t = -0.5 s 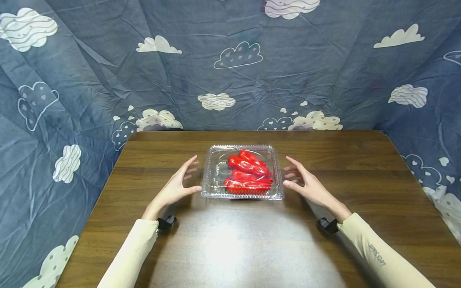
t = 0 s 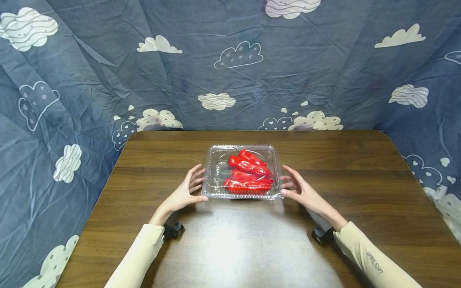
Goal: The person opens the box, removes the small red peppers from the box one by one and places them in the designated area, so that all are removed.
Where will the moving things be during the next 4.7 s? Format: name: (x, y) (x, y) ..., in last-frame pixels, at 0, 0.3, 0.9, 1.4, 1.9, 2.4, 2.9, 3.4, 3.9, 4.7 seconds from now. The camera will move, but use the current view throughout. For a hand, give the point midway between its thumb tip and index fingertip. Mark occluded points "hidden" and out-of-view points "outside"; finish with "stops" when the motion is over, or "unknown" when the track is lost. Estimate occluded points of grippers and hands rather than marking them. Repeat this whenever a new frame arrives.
left hand: (211, 180) (211, 181) (214, 183) (214, 184) (213, 186) (214, 187) stops
right hand: (288, 178) (288, 179) (288, 180) (287, 180) (285, 182) (285, 183) (283, 187) (283, 191) stops

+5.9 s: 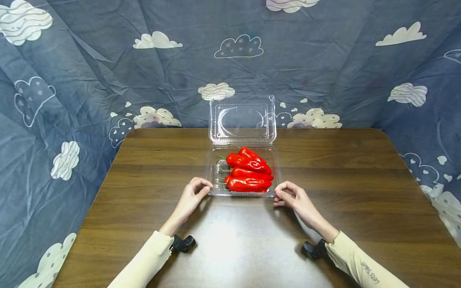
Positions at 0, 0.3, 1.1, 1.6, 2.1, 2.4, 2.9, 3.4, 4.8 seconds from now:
clear plastic clamshell box: (243, 163) (243, 163) (243, 164) (243, 163) (243, 164) (242, 167) (239, 173) (235, 180) (225, 184)
left hand: (217, 188) (217, 187) (216, 172) (218, 161) (218, 160) (217, 162) (213, 167) (210, 172) (200, 177)
right hand: (281, 191) (282, 190) (286, 178) (291, 168) (290, 162) (285, 161) (277, 163) (273, 166) (267, 170)

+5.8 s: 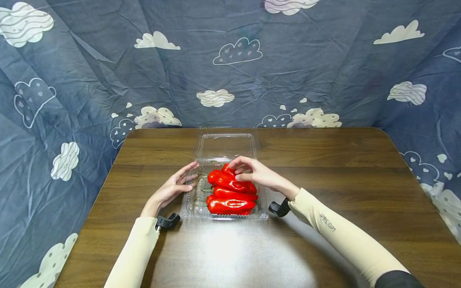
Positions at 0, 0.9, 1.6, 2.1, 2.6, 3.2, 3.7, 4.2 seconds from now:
small red pepper: (231, 182) (230, 182) (232, 185) (233, 185) (241, 180) (254, 171) (271, 167) (277, 166)
right hand: (239, 173) (233, 181) (237, 181) (238, 180) (246, 175) (259, 166) (276, 160) (282, 159)

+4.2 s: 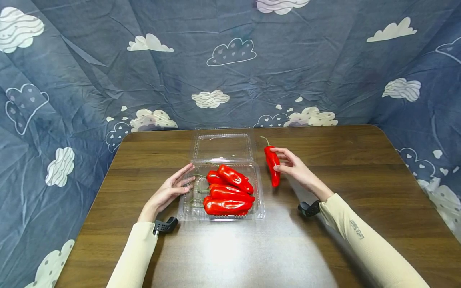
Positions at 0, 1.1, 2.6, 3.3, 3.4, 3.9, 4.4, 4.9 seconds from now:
small red pepper: (273, 166) (274, 166) (261, 167) (268, 166) stops
right hand: (278, 158) (278, 158) (269, 160) (277, 160) (277, 160) (279, 157) (274, 157) (257, 162)

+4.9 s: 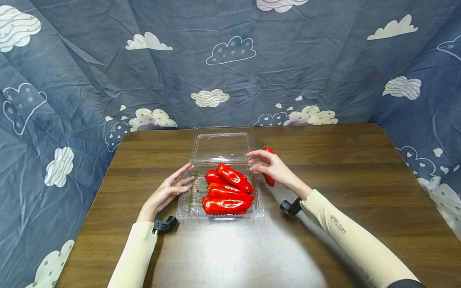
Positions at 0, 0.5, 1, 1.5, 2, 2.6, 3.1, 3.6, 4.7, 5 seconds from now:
small red pepper: (234, 178) (234, 178) (234, 178) (233, 178) (231, 181) (233, 181) (237, 174) (244, 171) (261, 167) (266, 166)
right hand: (257, 161) (245, 166) (239, 173) (237, 176) (236, 181) (236, 179) (241, 169) (247, 165) (265, 159) (271, 158)

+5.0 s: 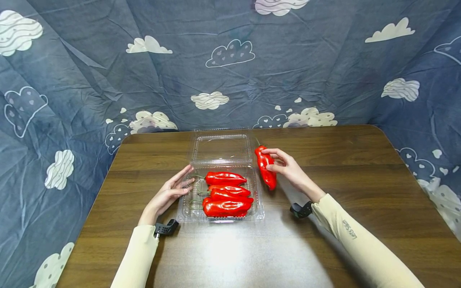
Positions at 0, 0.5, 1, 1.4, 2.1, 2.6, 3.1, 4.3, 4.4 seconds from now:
small red pepper: (266, 167) (275, 166) (283, 165) stops
right hand: (270, 159) (280, 156) (288, 156) (289, 158) (286, 160) (288, 158) (293, 154) (267, 163) (265, 164)

